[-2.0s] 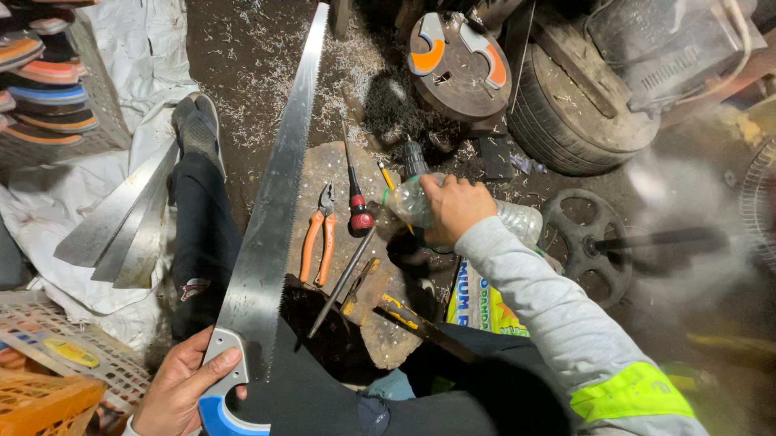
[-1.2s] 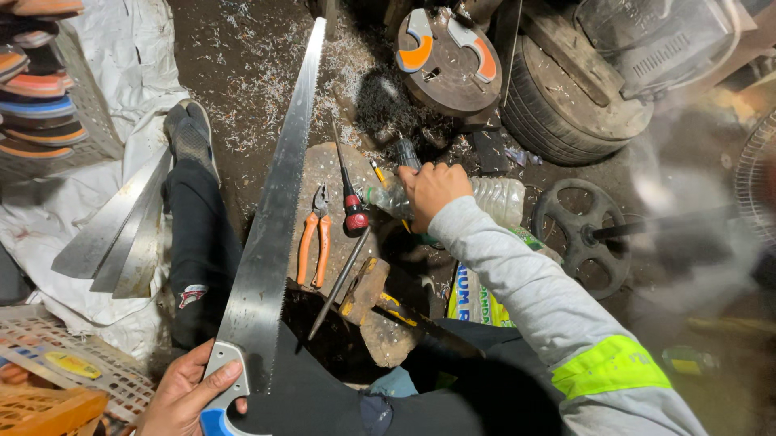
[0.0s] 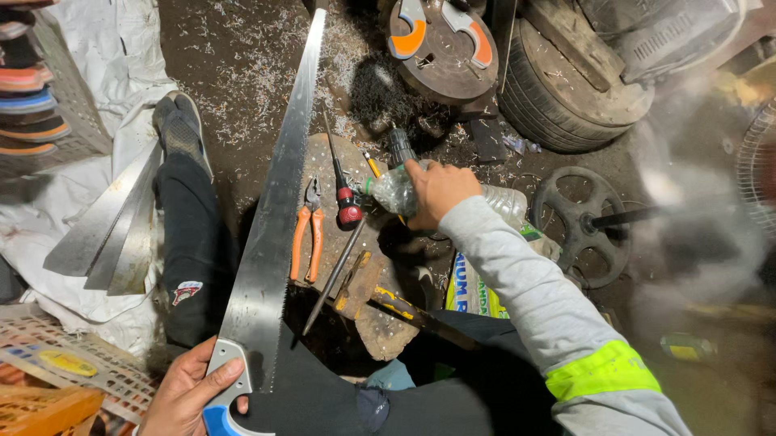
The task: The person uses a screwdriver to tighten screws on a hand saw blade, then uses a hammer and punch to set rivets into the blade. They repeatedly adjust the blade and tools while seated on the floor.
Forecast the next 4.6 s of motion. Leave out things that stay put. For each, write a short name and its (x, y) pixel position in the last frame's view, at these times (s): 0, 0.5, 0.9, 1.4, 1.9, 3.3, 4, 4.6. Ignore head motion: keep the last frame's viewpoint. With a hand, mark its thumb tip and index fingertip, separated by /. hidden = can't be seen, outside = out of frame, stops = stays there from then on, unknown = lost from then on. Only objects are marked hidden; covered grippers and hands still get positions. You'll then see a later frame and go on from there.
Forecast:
hand saw with blue handle: (266, 257) (271, 241) (253, 235) (280, 247) (284, 247) (286, 237) (253, 240) (258, 243)
clear plastic bottle: (449, 197) (478, 210) (477, 253) (444, 263) hidden hidden (452, 262) (452, 262)
small silver screw: hidden hidden hidden hidden hidden (468, 261) (348, 178) hidden
left hand: (237, 362)/(251, 338) (235, 366)/(252, 347) (222, 368)/(240, 356) (250, 368)/(264, 346) (254, 361)/(269, 347) (251, 358)/(262, 342) (230, 358)/(241, 340) (231, 353)/(247, 340)
right hand: (412, 227)/(414, 169) (454, 237)/(491, 184) (462, 258)/(496, 238) (448, 272)/(467, 252) (417, 243)/(424, 232) (472, 270)/(469, 256) (355, 181)/(357, 192) (333, 169)/(336, 170)

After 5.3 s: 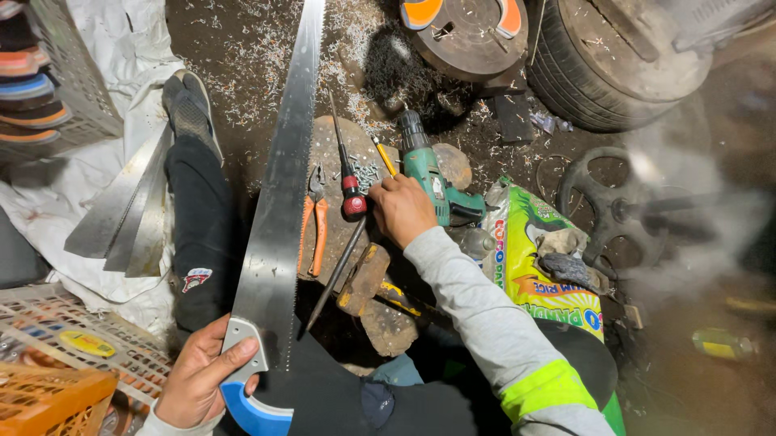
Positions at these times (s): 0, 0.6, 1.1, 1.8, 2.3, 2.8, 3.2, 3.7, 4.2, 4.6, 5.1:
hand saw with blue handle: (275, 230) (342, 212) (393, 217) (398, 221) (395, 229) (356, 221) (282, 219) (288, 193) (356, 190) (363, 198) (390, 200)
red and black screwdriver: (348, 177) (348, 177) (348, 177) (348, 177) (348, 177) (345, 174) (343, 173) (436, 206) (413, 349) (422, 364) (426, 347)
left hand: (248, 343)/(265, 328) (332, 303)/(336, 290) (362, 325)/(369, 306) (365, 328)/(374, 302) (372, 328)/(380, 313) (345, 321)/(348, 307) (286, 290)/(288, 291) (288, 261)/(290, 257) (331, 259)/(328, 241) (335, 269)/(330, 260) (332, 285)/(331, 275)
right hand: (378, 210)/(376, 198) (342, 323)/(345, 305) (360, 332)/(374, 319) (367, 337)/(378, 321) (363, 339)/(375, 328) (376, 275)/(381, 275) (337, 199)/(359, 176) (447, 252)/(443, 250) (439, 385)/(438, 356) (447, 398)/(443, 371) (462, 376)/(459, 371)

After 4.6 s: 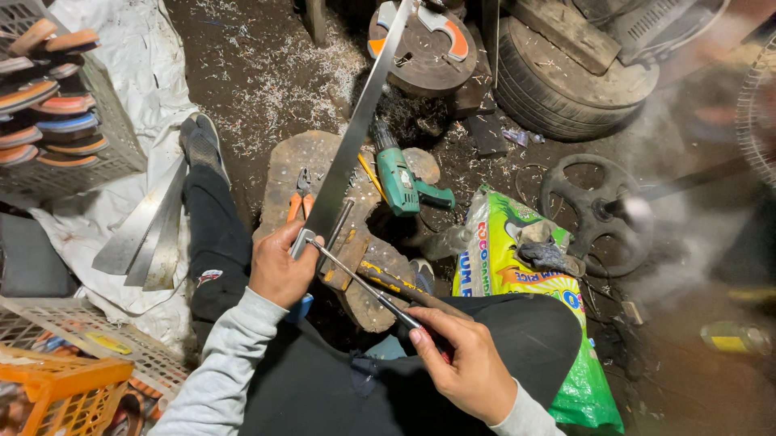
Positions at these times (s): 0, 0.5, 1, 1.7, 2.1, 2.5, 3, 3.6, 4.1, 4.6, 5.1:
hand saw with blue handle: (338, 179) (359, 177) (374, 184) (376, 194) (354, 193) (370, 196) (370, 194) (373, 198) (355, 198) (371, 194) (372, 197)
red and black screwdriver: (390, 305) (403, 309) (412, 320) (409, 329) (402, 329) (399, 337) (385, 344) (384, 355) (387, 349) (396, 352) (397, 357)
left hand: (318, 239)/(315, 233) (315, 250)/(314, 242) (327, 258)/(322, 254) (322, 270)/(318, 267) (317, 265)/(308, 267) (318, 274)/(312, 271) (313, 273)/(307, 268) (311, 278)/(307, 268) (302, 279)/(299, 272) (311, 281)/(307, 273) (313, 282)/(309, 277)
right hand: (413, 332)/(408, 310) (436, 331)/(437, 331) (443, 333)/(431, 343) (474, 336)/(437, 369) (464, 371)/(457, 362) (443, 379)/(451, 351) (448, 373)/(426, 382) (444, 390)/(425, 395) (452, 371)/(431, 414) (451, 366)/(425, 426) (462, 368)/(437, 424)

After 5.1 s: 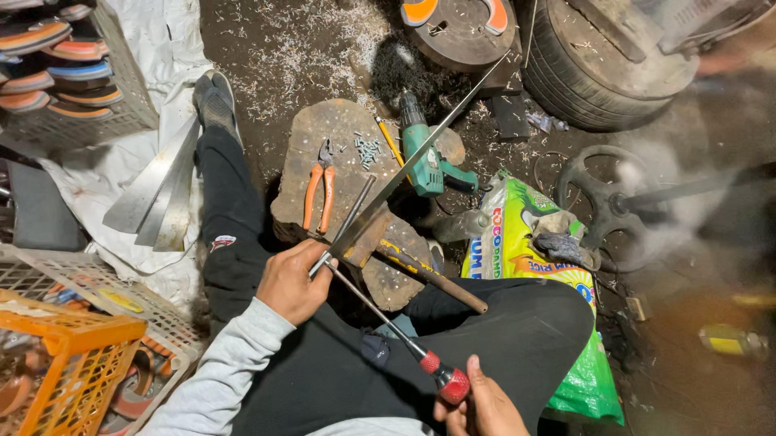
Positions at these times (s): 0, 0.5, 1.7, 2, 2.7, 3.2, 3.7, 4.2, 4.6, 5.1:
hand saw with blue handle: (398, 178) (399, 181) (394, 189) (395, 187) (411, 179) (407, 182) (403, 174) (384, 186) (371, 190) (373, 225)
red and black screwdriver: (409, 342) (410, 341) (411, 346) (413, 349) (407, 348) (412, 345) (413, 341) (410, 344) (409, 345) (504, 307)
left hand: (331, 260)/(327, 254) (332, 262)/(328, 256) (336, 266)/(329, 264) (333, 264)/(329, 260) (335, 265)/(332, 254) (336, 268)/(332, 259) (329, 267)/(328, 258) (326, 266)/(323, 260) (322, 273)/(323, 261) (327, 283)/(338, 272)
right hand: (471, 356)/(441, 408) (471, 360)/(443, 398) (429, 403)/(449, 361) (477, 376)/(456, 386) (451, 375)/(433, 378) (465, 366)/(438, 391) (484, 376)/(455, 396) (450, 398)/(458, 371) (445, 390)/(436, 365) (449, 337)/(456, 341)

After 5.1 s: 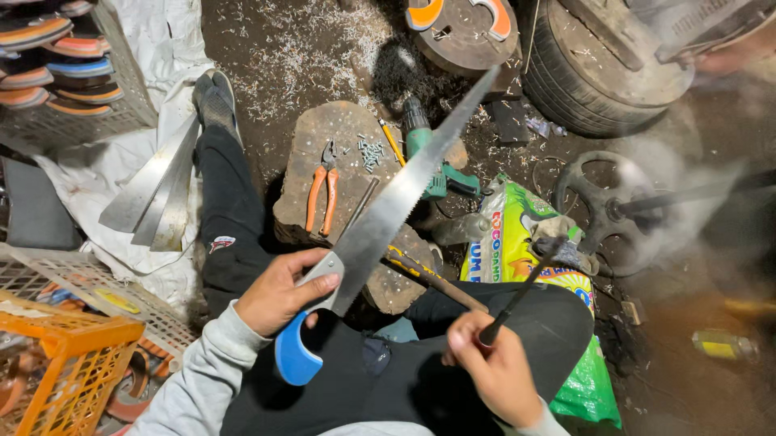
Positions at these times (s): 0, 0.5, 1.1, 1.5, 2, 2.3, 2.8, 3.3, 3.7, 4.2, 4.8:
hand saw with blue handle: (380, 224) (397, 321) (420, 320) (419, 321) (419, 315) (455, 269) (393, 203) (410, 184) (428, 188) (419, 173) (435, 177)
red and black screwdriver: (509, 309) (354, 323) (371, 294) (374, 292) (365, 297) (352, 283) (408, 334) (406, 342) (411, 363) (412, 352) (405, 356)
left hand: (333, 282)/(343, 271) (345, 351)/(359, 330) (347, 359)/(352, 315) (349, 356)/(355, 316) (351, 351)/(361, 314) (367, 330)/(374, 314) (351, 269)/(352, 266) (353, 260)/(340, 264) (345, 274)/(345, 261) (345, 264)/(339, 259) (348, 266)/(345, 253)
right hand: (454, 338)/(460, 342) (387, 330)/(391, 312) (401, 321)/(410, 310) (398, 320)/(414, 314) (398, 316)/(425, 312) (380, 298)/(397, 282) (419, 376)/(418, 341) (425, 379)/(419, 341) (452, 380)/(410, 389) (440, 379)/(406, 362) (428, 371)/(427, 396)

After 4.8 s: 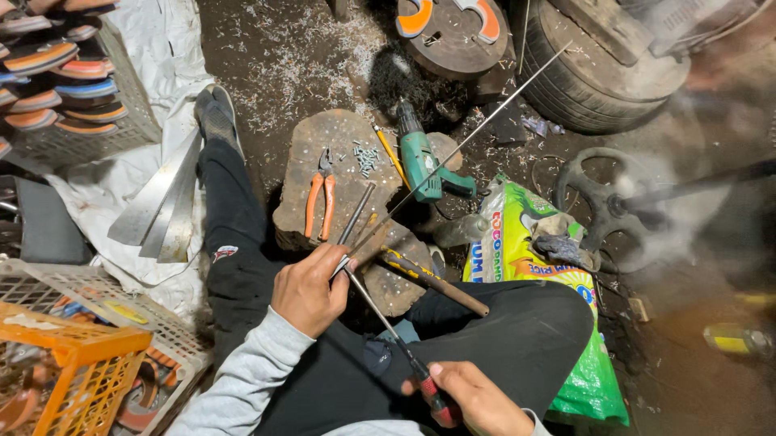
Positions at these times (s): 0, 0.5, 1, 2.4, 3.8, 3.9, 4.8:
hand saw with blue handle: (430, 176) (426, 177) (420, 176) (391, 176) (364, 180) (356, 173) (223, 205)
red and black screwdriver: (407, 354) (411, 353) (407, 348) (416, 316) (301, 242) (305, 236) (357, 127)
left hand: (349, 265)/(345, 252) (349, 267)/(343, 258) (349, 264)/(343, 251) (328, 250)/(344, 238) (329, 238)/(345, 254) (330, 241)/(330, 226) (173, 248)/(209, 253)
right hand: (431, 368)/(431, 393) (429, 370)/(432, 393) (430, 368)/(427, 384) (433, 337)/(447, 322) (340, 246)/(347, 229) (332, 237)/(343, 225) (355, 145)/(368, 135)

